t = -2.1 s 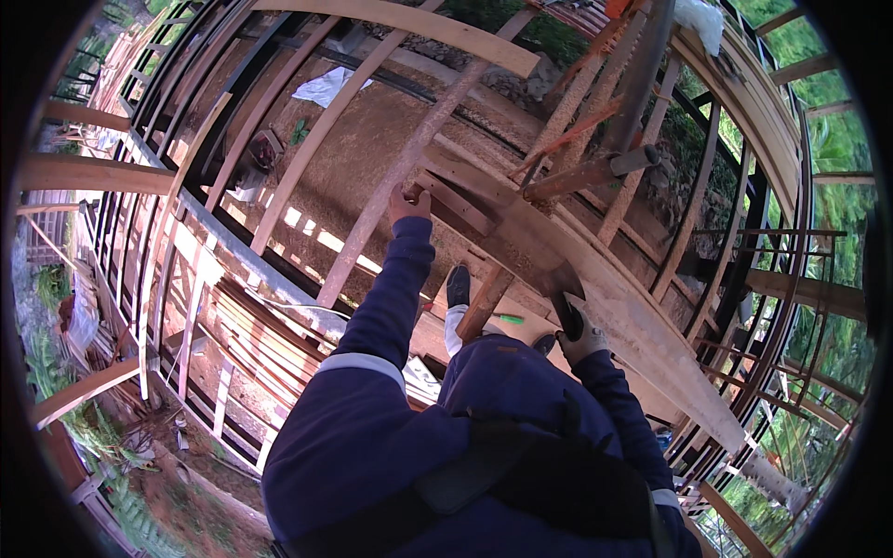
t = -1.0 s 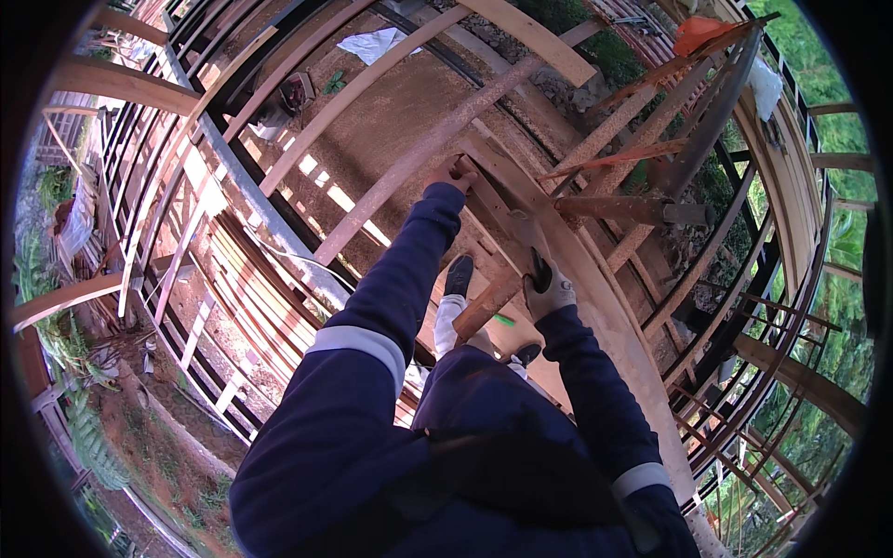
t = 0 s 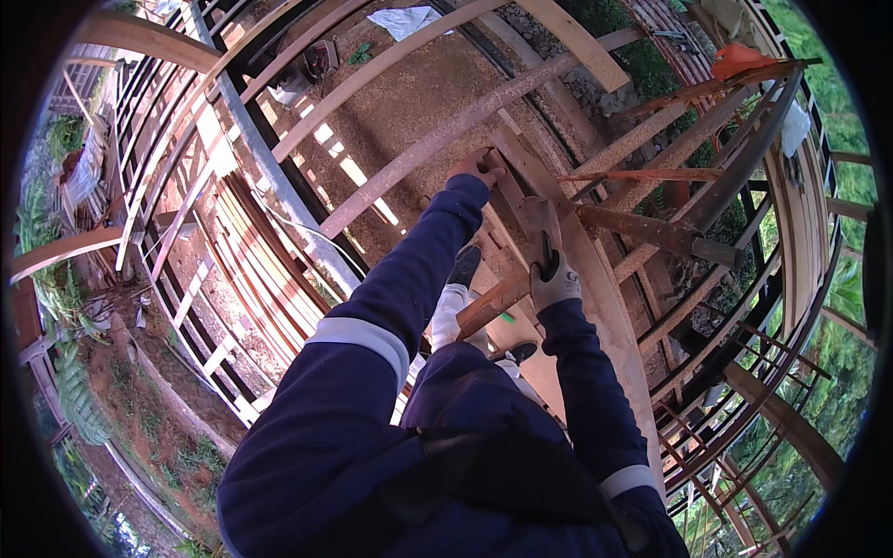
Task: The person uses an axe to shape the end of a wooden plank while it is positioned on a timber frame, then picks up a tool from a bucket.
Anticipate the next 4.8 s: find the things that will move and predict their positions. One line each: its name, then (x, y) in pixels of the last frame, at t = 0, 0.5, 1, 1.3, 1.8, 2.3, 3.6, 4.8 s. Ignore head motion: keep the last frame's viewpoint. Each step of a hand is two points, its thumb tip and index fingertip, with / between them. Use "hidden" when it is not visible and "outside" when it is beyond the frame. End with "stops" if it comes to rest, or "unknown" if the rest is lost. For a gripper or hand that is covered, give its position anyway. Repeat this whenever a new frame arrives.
axe with dark handle: (543, 240) (555, 243) (570, 256) (546, 231) (573, 234) (586, 260) (500, 475) hidden
left hand: (500, 172)/(487, 151) (503, 173)/(487, 154) (502, 173)/(486, 154) (506, 174)/(489, 155) (497, 172)/(481, 153) (510, 175)/(493, 154) (494, 264)/(514, 238) (632, 502)/(631, 508)
right hand: (536, 264)/(550, 255) (542, 270)/(556, 256) (540, 271)/(556, 257) (542, 260)/(554, 253) (554, 265)/(564, 251) (550, 272)/(567, 257) (478, 472)/(474, 471) (515, 479)/(498, 474)

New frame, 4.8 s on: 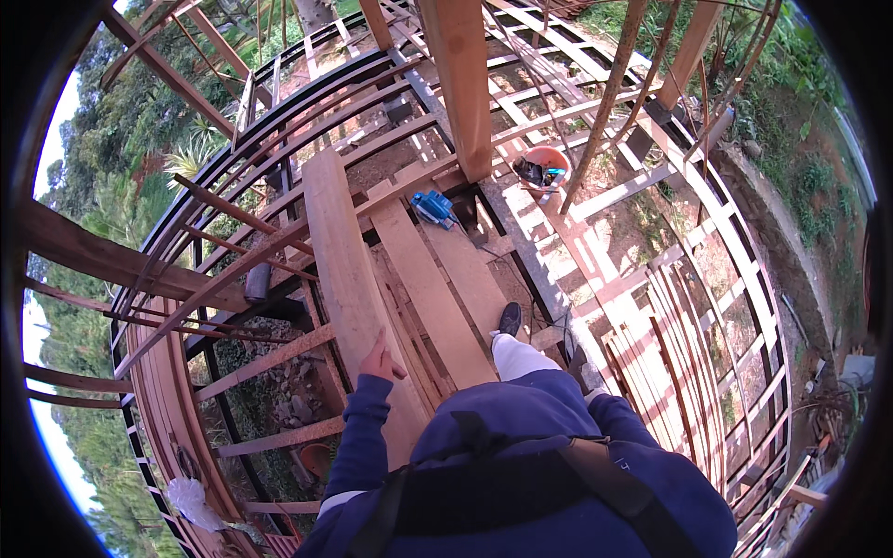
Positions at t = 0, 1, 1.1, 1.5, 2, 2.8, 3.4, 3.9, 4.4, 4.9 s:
axe with dark handle: hidden (516, 160) (494, 159) (461, 187) (460, 186) (452, 194) (453, 195) (452, 195) (467, 185) (481, 186)
left hand: (387, 353)/(380, 325) (466, 166)/(468, 178) (490, 160)/(493, 169) (466, 189)/(466, 189) (465, 189)/(465, 188) (457, 196)/(456, 197) (457, 198)/(456, 197) (456, 197)/(456, 197) (472, 188)/(473, 187) (486, 189)/(485, 188)
right hand: (574, 402)/(590, 400) (503, 162)/(503, 169) (484, 152)/(482, 159) (535, 170)/(534, 170) (536, 167)/(535, 168) (532, 170)/(532, 170) (532, 173)/(531, 172) (540, 164)/(541, 164) (519, 170)/(517, 170) (496, 184)/(493, 184)

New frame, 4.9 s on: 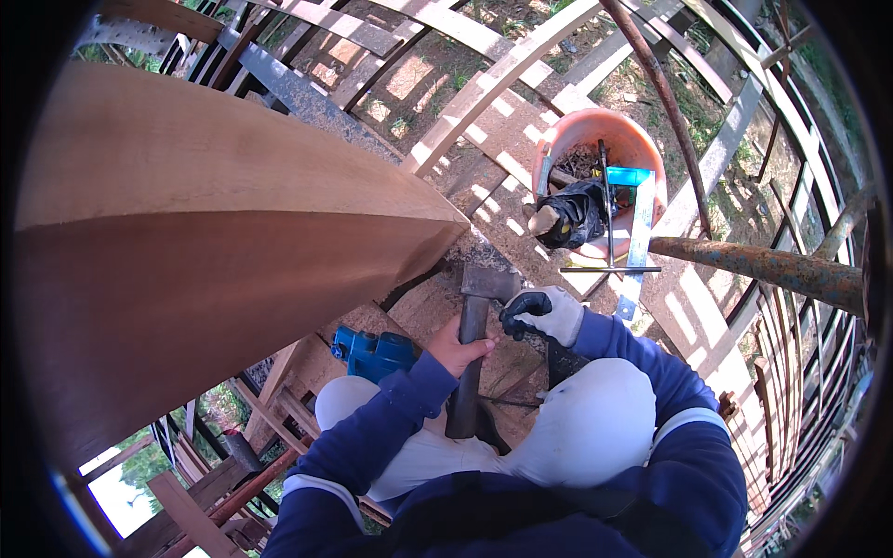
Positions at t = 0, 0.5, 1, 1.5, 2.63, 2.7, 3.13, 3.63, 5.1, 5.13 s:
axe with dark handle: (474, 328) (450, 352) (449, 354) (461, 399) hidden hidden hidden hidden hidden hidden
left hand: (492, 342)/(487, 325) (468, 357)/(458, 349) (469, 365)/(459, 358) (486, 388)/(479, 378) unknown
right hand: (516, 320)/(507, 318) (597, 162)/(595, 155) (586, 149)/(588, 146) (635, 258)/(631, 256) unknown

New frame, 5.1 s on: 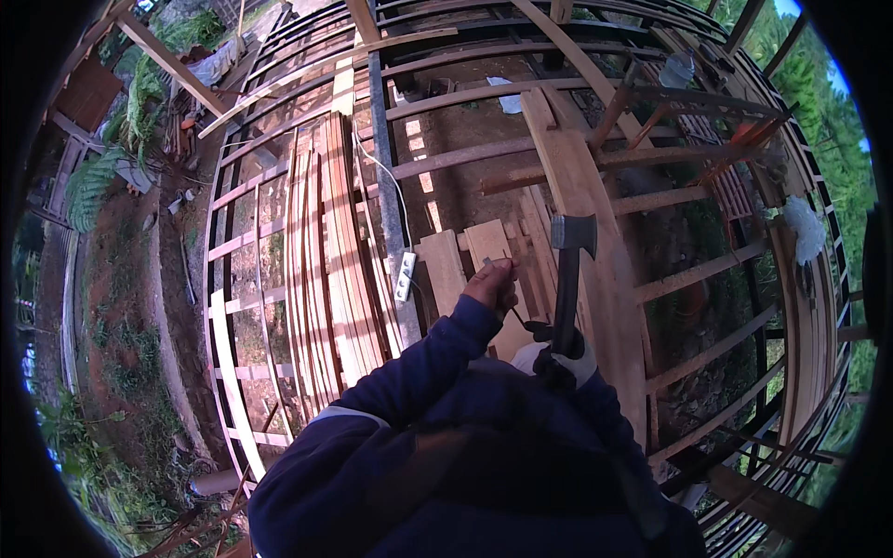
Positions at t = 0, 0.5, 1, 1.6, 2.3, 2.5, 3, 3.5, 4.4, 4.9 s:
axe with dark handle: (568, 279) (607, 271) (597, 298) (595, 289) (567, 85) (552, 99) (559, 93) (570, 89) (568, 124) (569, 153)
metal nail: (518, 318) (510, 170) (523, 90) (532, 97) hidden hidden hidden hidden (513, 134) (542, 128)
left hand: (507, 265)/(516, 270) (512, 170)/(513, 170) (531, 91)/(530, 94) (539, 98)/(539, 98) (523, 151)/(514, 151) (500, 169)/(491, 169) (485, 189)/(475, 192) (489, 170)/(492, 172) (507, 138)/(511, 142) (533, 127)/(530, 133)
right hand: (551, 355)/(554, 332) (594, 310)/(612, 304) (589, 340)/(607, 339) (572, 316)/(596, 318) (556, 99)/(571, 89) (553, 113)/(565, 109) (549, 102)/(561, 97) (552, 95)/(567, 92) (556, 143)/(567, 144) (561, 175)/(573, 175)

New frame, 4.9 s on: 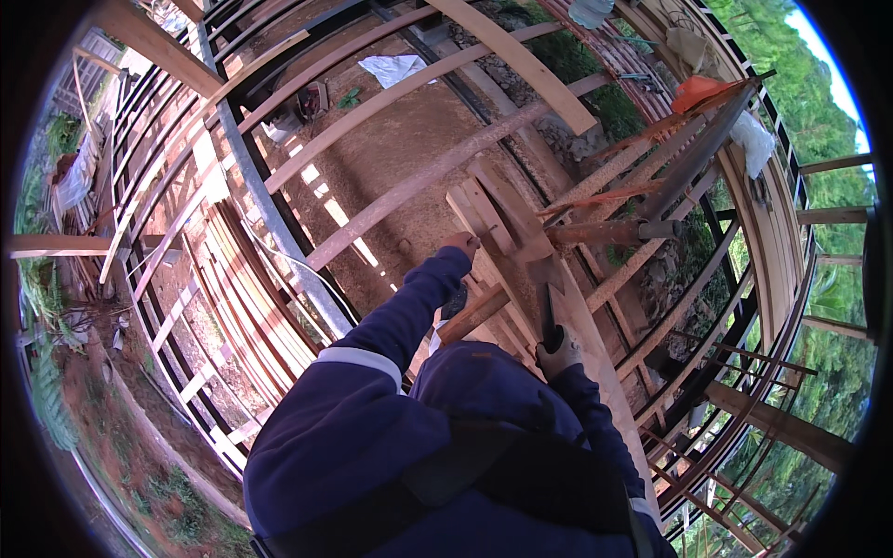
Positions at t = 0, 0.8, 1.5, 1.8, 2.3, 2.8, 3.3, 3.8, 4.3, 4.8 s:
axe with dark handle: (543, 296) (522, 250) (537, 233) (602, 258) (589, 228) (546, 263) (550, 309) (552, 282) (551, 280) (540, 267)
left hand: (478, 239)/(473, 241) (483, 238)/(477, 241) (478, 239)/(472, 243) (477, 238)/(471, 243) (474, 238)/(468, 239) (475, 235)/(471, 240) (483, 236)/(485, 233) (492, 221)/(490, 214) (493, 232)/(499, 226) (491, 232)/(496, 225)
right hand: (543, 343)/(555, 333) (528, 286)/(543, 274) (532, 286)/(548, 276) (546, 268)/(564, 248) (548, 268)/(562, 253) (537, 307)/(546, 304) (541, 351)/(547, 345) (543, 321)/(550, 313) (536, 298)/(548, 282) (528, 293)/(539, 282)

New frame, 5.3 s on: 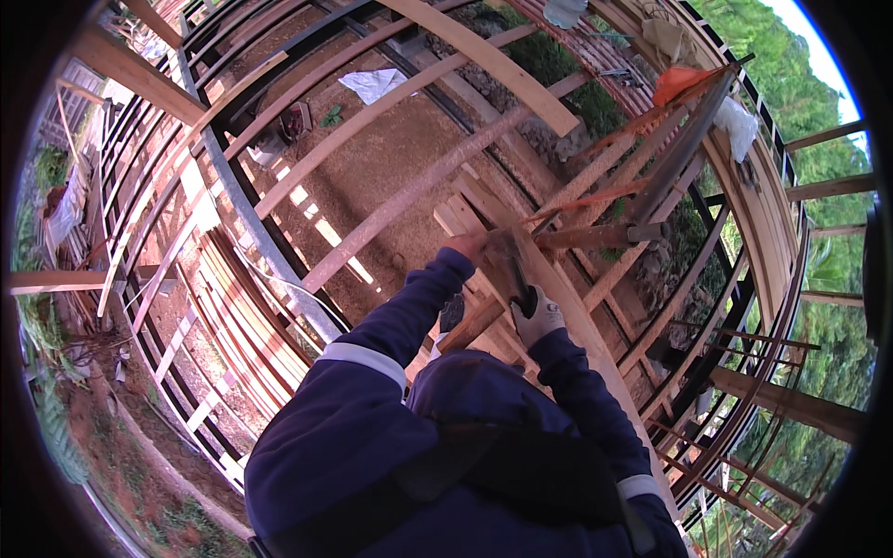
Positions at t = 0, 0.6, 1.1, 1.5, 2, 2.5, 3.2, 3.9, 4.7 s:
axe with dark handle: (512, 272) (542, 274) (556, 291) (557, 290) (512, 272) (558, 315) (517, 258) (489, 236) (512, 181)
metal nail: hidden hidden hidden hidden hidden (439, 191) (457, 221) stops
left hand: (483, 248)/(485, 241) (484, 245)/(487, 240) (487, 246)/(489, 241) (483, 245)/(488, 240) (482, 245)/(486, 240) (452, 198)/(455, 199) (448, 229)/(446, 233) stops
right hand: (516, 303)/(528, 294) (525, 300)/(539, 283) (526, 301)/(536, 292) (526, 298)/(538, 282) (517, 301)/(527, 294) (546, 348)/(549, 349) (518, 295)/(526, 290) (494, 254)/(506, 238) (491, 222)/(510, 203)

